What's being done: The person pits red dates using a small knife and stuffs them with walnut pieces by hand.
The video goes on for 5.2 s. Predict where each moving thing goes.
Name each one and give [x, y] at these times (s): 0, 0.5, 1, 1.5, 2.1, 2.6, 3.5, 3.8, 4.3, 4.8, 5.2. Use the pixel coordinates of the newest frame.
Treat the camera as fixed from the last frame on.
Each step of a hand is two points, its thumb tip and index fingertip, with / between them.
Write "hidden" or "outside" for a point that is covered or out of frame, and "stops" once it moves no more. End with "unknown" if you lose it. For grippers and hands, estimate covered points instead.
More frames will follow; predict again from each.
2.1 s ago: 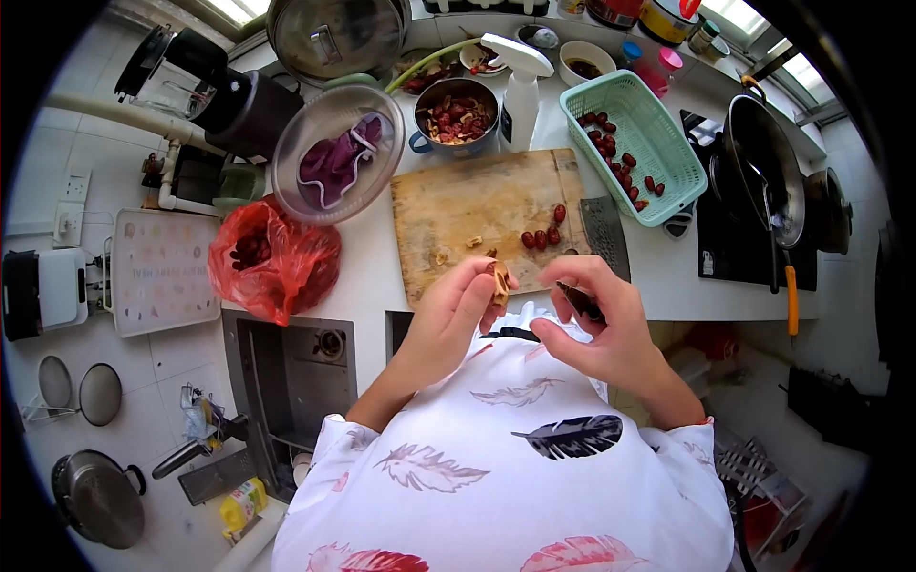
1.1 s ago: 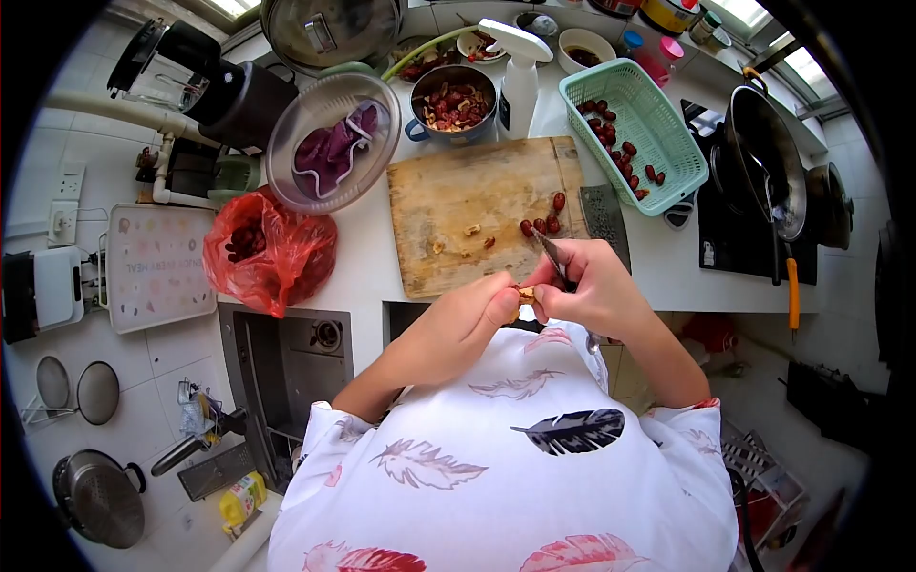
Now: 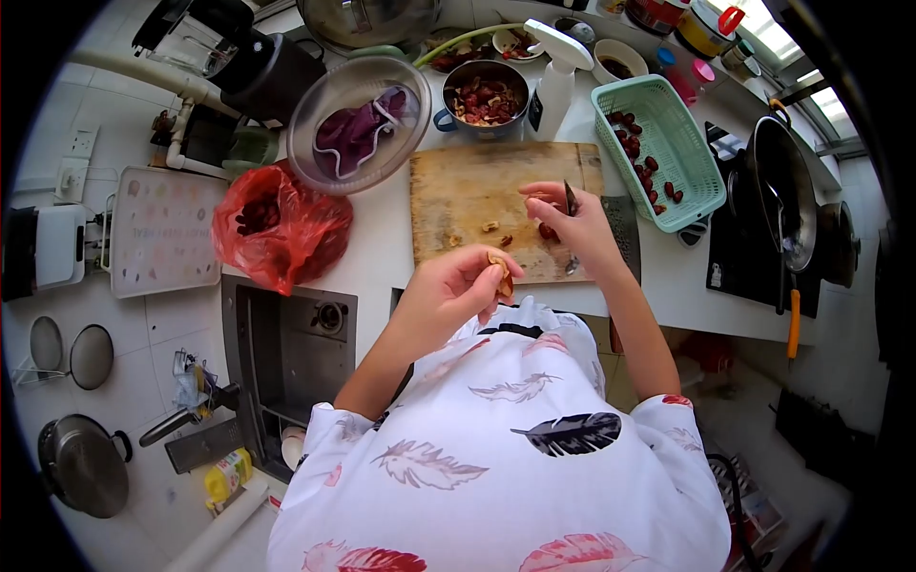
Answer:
small metal pitting knife with scoop end: [571, 217] [576, 246] [583, 194] [522, 147] [535, 159] stops
cleaver with wooden handle: [624, 250] [624, 250] [624, 250] [624, 250] [628, 237] [632, 259] [506, 260] [517, 256] [514, 255] [509, 253] [495, 236]
split red date: [502, 276] [503, 240] [523, 200] hidden hidden hidden hidden hidden hidden hidden hidden
left hand: [505, 275]/[520, 284] [505, 249]/[491, 232] [476, 221]/[471, 196] [492, 215]/[485, 201] [498, 240]/[496, 233] [483, 263]/[481, 262] [486, 266]/[482, 265] [487, 259]/[485, 261] [487, 259]/[484, 259] [490, 261]/[477, 260] [495, 261]/[482, 259]
right hand: [533, 206]/[528, 195] [524, 252]/[526, 240] [535, 196]/[537, 201] [512, 161]/[527, 139] [602, 277]/[620, 264] [621, 306]/[639, 291] [536, 309]/[534, 295] [538, 305]/[537, 293] [537, 301]/[537, 293] [532, 299]/[540, 302] [517, 274]/[524, 279]

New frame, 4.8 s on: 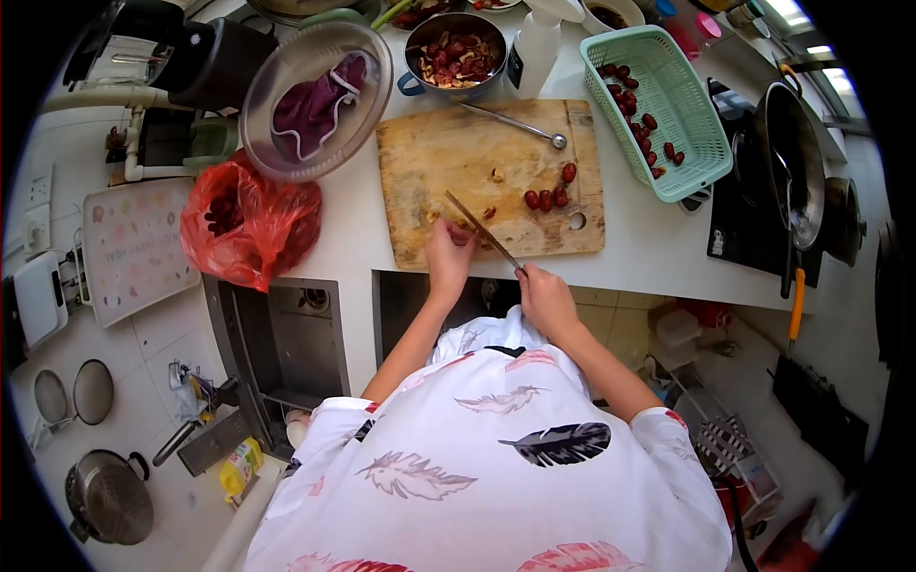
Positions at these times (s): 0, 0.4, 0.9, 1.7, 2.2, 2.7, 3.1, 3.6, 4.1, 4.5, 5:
cleaver with wooden handle: [491, 237] [473, 222] [559, 217] [615, 241] [614, 232] [636, 242] stops
red date: [531, 199] [531, 199] [531, 199] [531, 199] [526, 195] [553, 230] [544, 248] [529, 258] [486, 241] [439, 245] [432, 250]
torn red date half: hidden hidden hidden hidden hidden hidden hidden hidden [517, 155] [455, 162] [467, 248]
left hand: [473, 235]/[459, 235] [478, 236]/[464, 235] [475, 221]/[468, 216] [541, 207]/[543, 187] [546, 209]/[543, 191] [551, 249]/[554, 232] [544, 270]/[537, 250] [525, 268]/[525, 260] [468, 247]/[504, 263] [423, 267]/[460, 264] [423, 287]/[453, 257]
right hand: [521, 277]/[529, 279] [502, 252]/[511, 255] [569, 254]/[570, 258] [613, 274]/[611, 281] [608, 268]/[629, 260] [569, 249]/[575, 229] [548, 259]/[552, 246] [549, 266]/[540, 263] [530, 153]/[503, 148] [469, 159]/[453, 150] [497, 251]/[484, 230]

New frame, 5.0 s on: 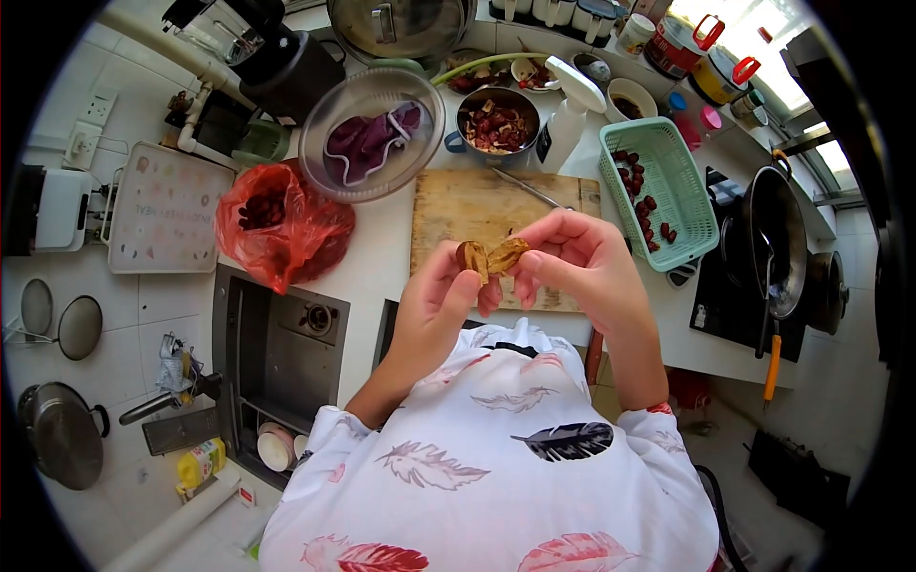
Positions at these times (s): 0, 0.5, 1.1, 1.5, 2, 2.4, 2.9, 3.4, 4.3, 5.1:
cleaver with wooden handle: [595, 347] [595, 347] [595, 347] [595, 347] [595, 347] [595, 347] [595, 347] [595, 347] [612, 290] [506, 249]
red date: [474, 259] [500, 290] [506, 318] [490, 311] [492, 285] [512, 313] [516, 322] [515, 331] [482, 264] [478, 260]
torn red date half: [505, 255] [516, 295] [521, 339] [514, 222] hidden hidden hidden hidden hidden hidden
left hand: [473, 273]/[491, 264] [501, 303]/[503, 300] [507, 320]/[516, 329] [486, 311]/[502, 324] [482, 291]/[495, 308] [503, 297]/[494, 321] [497, 303]/[491, 335] [493, 303]/[498, 350] [483, 260]/[477, 274] [476, 264]/[467, 268]
right hand: [527, 258]/[518, 245] [528, 296]/[523, 291] [537, 322]/[533, 315] [531, 209]/[527, 211] [508, 239]/[516, 239] [520, 312]/[517, 308] [523, 333]/[522, 320] [529, 340]/[528, 326] [589, 324]/[610, 319] [512, 303]/[513, 281]

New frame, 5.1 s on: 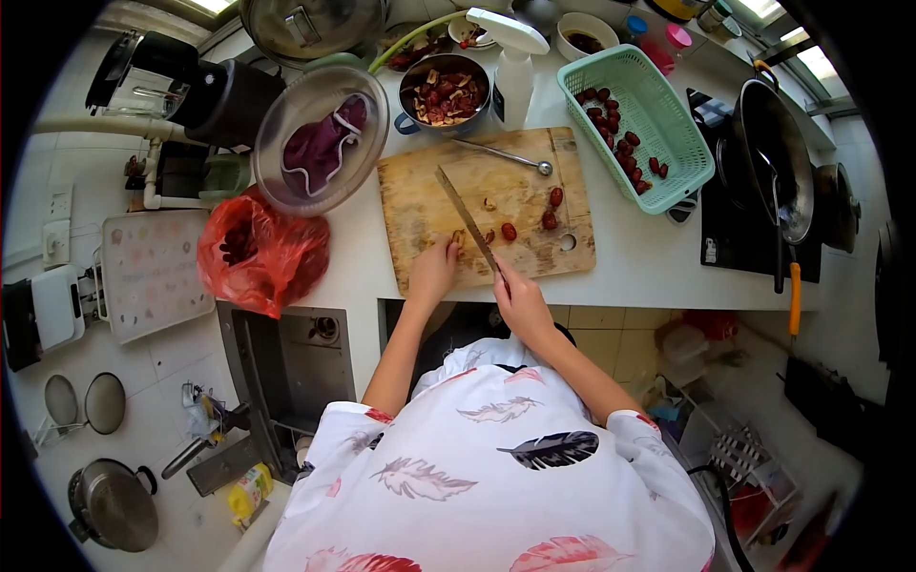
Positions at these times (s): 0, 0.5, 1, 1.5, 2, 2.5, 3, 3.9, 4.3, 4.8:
cleaver with wooden handle: [472, 229] [463, 230] [454, 227] [464, 214] [448, 227] stops
red date: [458, 239] [457, 240] [459, 241] [447, 240] [439, 247] [458, 313] [471, 329] [477, 357] [457, 332] [447, 338]
left hand: [456, 244]/[448, 250] [455, 242]/[449, 245] [455, 244]/[451, 242] [449, 242]/[445, 248] [440, 261]/[432, 275] [451, 321]/[441, 323] [458, 337]/[452, 346] [466, 357]/[457, 359] [451, 349]/[442, 349] [446, 352]/[442, 344]
right hand: [498, 280]/[495, 256] [486, 276]/[484, 258] [477, 274]/[478, 259] [490, 237]/[493, 248] [469, 250]/[486, 255] [472, 333]/[488, 326] [488, 346]/[498, 344] [480, 369]/[485, 377] [468, 348]/[468, 356] [461, 352]/[463, 343]

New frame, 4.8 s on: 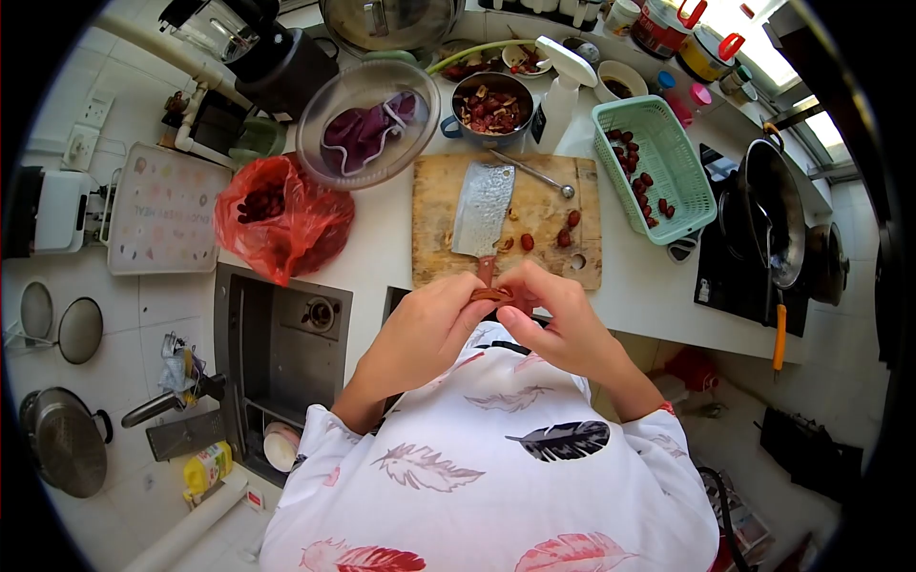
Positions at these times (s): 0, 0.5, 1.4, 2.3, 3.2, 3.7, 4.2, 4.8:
red date: [491, 295] [494, 320] [499, 292] [491, 293] [493, 322] [490, 315] [489, 273] [487, 276]
left hand: [489, 306]/[484, 302] [485, 324]/[481, 334] [485, 301]/[487, 286] [481, 311]/[473, 314] [482, 331]/[481, 328] [475, 320]/[483, 317] [462, 279]/[469, 290] [482, 283]/[494, 267]
right hand: [503, 308]/[504, 302] [510, 311]/[519, 336] [496, 308]/[509, 286] [503, 305]/[510, 283] [503, 335]/[510, 326] [505, 310]/[486, 306] [520, 270]/[508, 268] [498, 293]/[502, 281]

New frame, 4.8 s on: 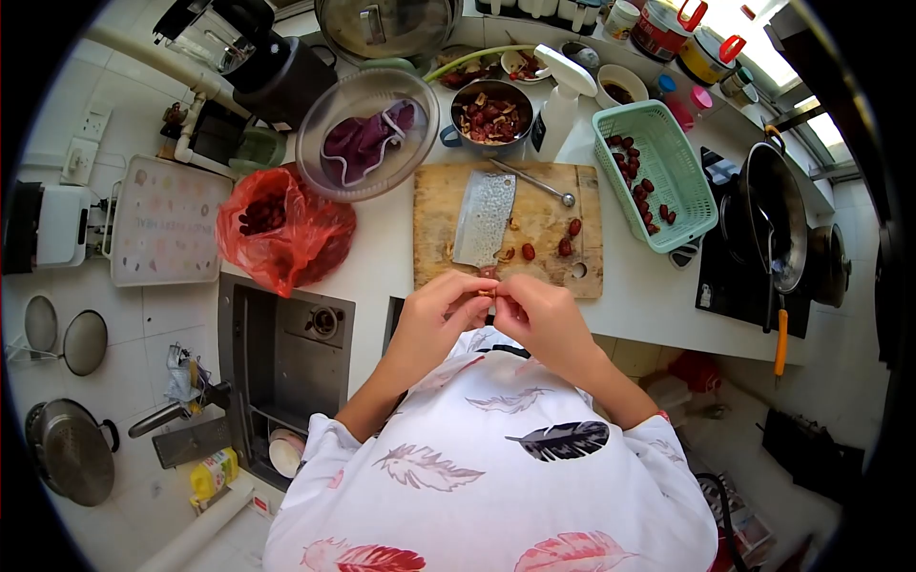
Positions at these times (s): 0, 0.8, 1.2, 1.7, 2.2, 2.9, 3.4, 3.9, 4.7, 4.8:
red date: [487, 293] [503, 309] hidden hidden hidden hidden hidden [494, 261] [486, 213] [482, 202]
left hand: [482, 301]/[494, 285] [493, 317]/[494, 314] [499, 312]/[495, 312] [501, 328]/[494, 323] [495, 324]/[490, 319] [499, 323]/[498, 318] [502, 310]/[504, 306] [486, 252]/[498, 255] [478, 213]/[491, 208] [474, 198]/[487, 194]
right hand: [498, 309]/[502, 298] [506, 325]/[516, 313] [512, 317]/[521, 311] [515, 324]/[505, 337] [518, 323]/[502, 336] [514, 317]/[501, 337] [516, 306]/[513, 308] [511, 284]/[522, 286] [509, 218]/[503, 206] [512, 196]/[508, 185]

